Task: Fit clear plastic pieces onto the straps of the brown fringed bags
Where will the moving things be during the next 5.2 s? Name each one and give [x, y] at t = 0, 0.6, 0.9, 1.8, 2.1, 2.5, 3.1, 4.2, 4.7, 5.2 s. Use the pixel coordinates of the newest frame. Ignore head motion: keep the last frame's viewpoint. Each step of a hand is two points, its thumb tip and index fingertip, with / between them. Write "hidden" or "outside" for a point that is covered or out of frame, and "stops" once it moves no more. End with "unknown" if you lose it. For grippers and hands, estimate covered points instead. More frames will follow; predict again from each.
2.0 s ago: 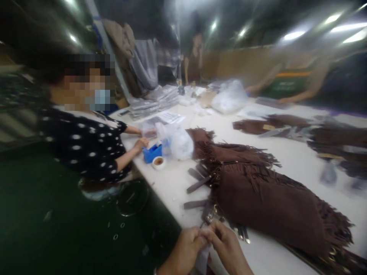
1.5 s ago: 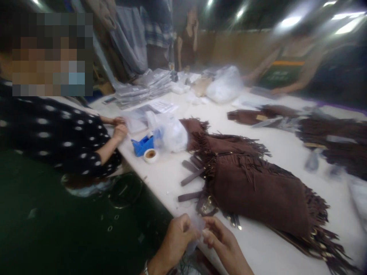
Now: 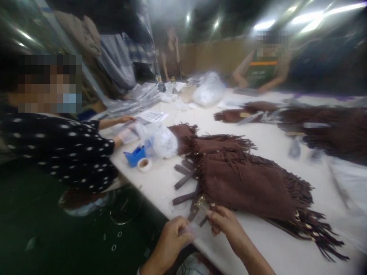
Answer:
clear plastic sleeve: [193, 231] [191, 232] [190, 231] [192, 230] [193, 230] [194, 229] [196, 240] [214, 226] [215, 230] [214, 227]
brown strap with gold clasp: [205, 219] [203, 221] [204, 219] [203, 220] [204, 219] [203, 219] [201, 230] [217, 223] stops
left hand: [190, 237]/[190, 235] [191, 235]/[190, 238] [190, 235]/[189, 238] [189, 233]/[192, 235] [190, 233]/[193, 234] [190, 234]/[194, 235] [200, 228]/[200, 232] [212, 210]/[215, 217] [217, 209]/[217, 212] [212, 209]/[210, 209]
right hand: [207, 211]/[209, 219] [208, 208]/[209, 216] [208, 208]/[210, 216] [207, 207]/[209, 215] [208, 208]/[209, 215] [207, 208]/[209, 215] [206, 211]/[208, 218] [220, 206]/[220, 219] [218, 213]/[216, 219] [218, 212]/[216, 217]

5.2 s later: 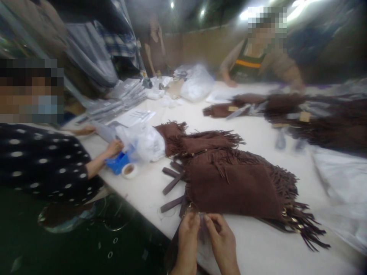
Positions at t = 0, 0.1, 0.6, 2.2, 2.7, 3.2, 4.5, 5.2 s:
clear plastic sleeve: [202, 235] [202, 235] [202, 235] hidden hidden [200, 236] [198, 237] [202, 243]
brown strap with gold clasp: [202, 231] [202, 231] [202, 232] hidden hidden [200, 236] [197, 237] [200, 240]
piece of clear tape: hidden hidden hidden hidden hidden [283, 263] [196, 216] hidden

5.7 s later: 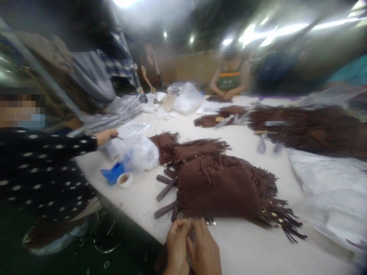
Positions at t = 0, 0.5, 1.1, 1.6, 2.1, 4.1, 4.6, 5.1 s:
clear plastic sleeve: [191, 241] [192, 240] [196, 240] [197, 239] [199, 239] [201, 212] stops
brown strap with gold clasp: [191, 240] [191, 239] [195, 240] [197, 239] [199, 239] [205, 211] stops
clear plastic sleeve: hidden hidden hidden hidden hidden [364, 235] [358, 242] [349, 265]
right hand: [193, 236]/[190, 226] [194, 228]/[190, 227] [193, 230]/[192, 226] [192, 233]/[191, 229] [195, 234]/[195, 228] outside/[355, 249] [360, 252]/[356, 252] outside

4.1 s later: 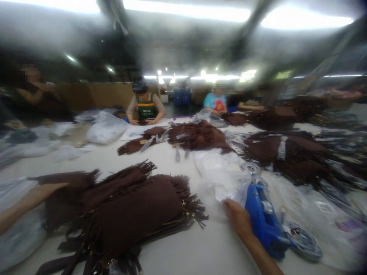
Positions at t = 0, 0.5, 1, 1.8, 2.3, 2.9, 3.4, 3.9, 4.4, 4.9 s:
clear plastic sleeve: [222, 194] [223, 201] [214, 226] outside outside outside outside outside outside outside
brown strap with gold clasp: [77, 261] [77, 261] [77, 261] [77, 261] [77, 261] [77, 261] outside outside outside outside
right hand: [227, 205]/[223, 206] [224, 207]/[224, 207] [216, 231]/[218, 236] outside outside outside outside outside outside outside

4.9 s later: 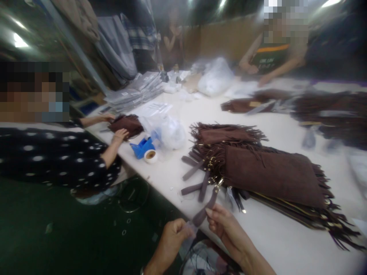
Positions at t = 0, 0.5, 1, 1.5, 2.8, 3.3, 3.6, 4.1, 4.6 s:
clear plastic sleeve: [189, 235] [189, 240] [190, 238] [198, 232] [215, 208] [214, 204] [215, 204] [216, 205] [220, 200]
brown strap with gold clasp: [204, 212] [204, 212] [206, 213] [207, 212] [220, 204] [220, 198] [222, 199] [225, 199] [228, 197]
left hand: [194, 229]/[190, 236] [197, 232]/[195, 239] [195, 231]/[193, 236] [202, 226]/[202, 229] [216, 207]/[217, 212] [220, 203]/[216, 209] unknown
right hand: [207, 210]/[207, 210] [207, 211]/[205, 210] [206, 214]/[205, 214] [204, 216]/[204, 217] [231, 195]/[224, 192] [239, 193]/[231, 190] unknown

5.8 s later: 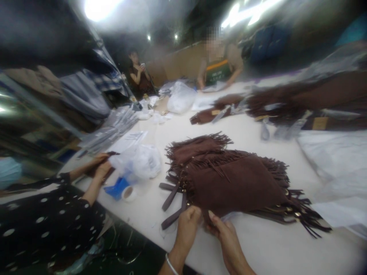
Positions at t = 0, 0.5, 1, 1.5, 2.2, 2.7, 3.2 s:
clear plastic sleeve: [200, 224] [194, 236] [190, 245] [192, 245] [194, 253] [199, 241] [196, 253]
brown strap with gold clasp: [205, 218] [198, 232] [191, 246] [190, 252] [192, 261] [199, 253] [195, 259]
left hand: [200, 209]/[203, 218] [202, 211]/[201, 218] [200, 211]/[201, 220] [193, 220]/[198, 222] [199, 226]/[196, 228] stops
right hand: [211, 213]/[206, 212] [202, 227]/[202, 229] [205, 225]/[205, 238] [207, 224]/[205, 234] [204, 232]/[205, 233] [203, 229]/[202, 230] [206, 230]/[203, 229]

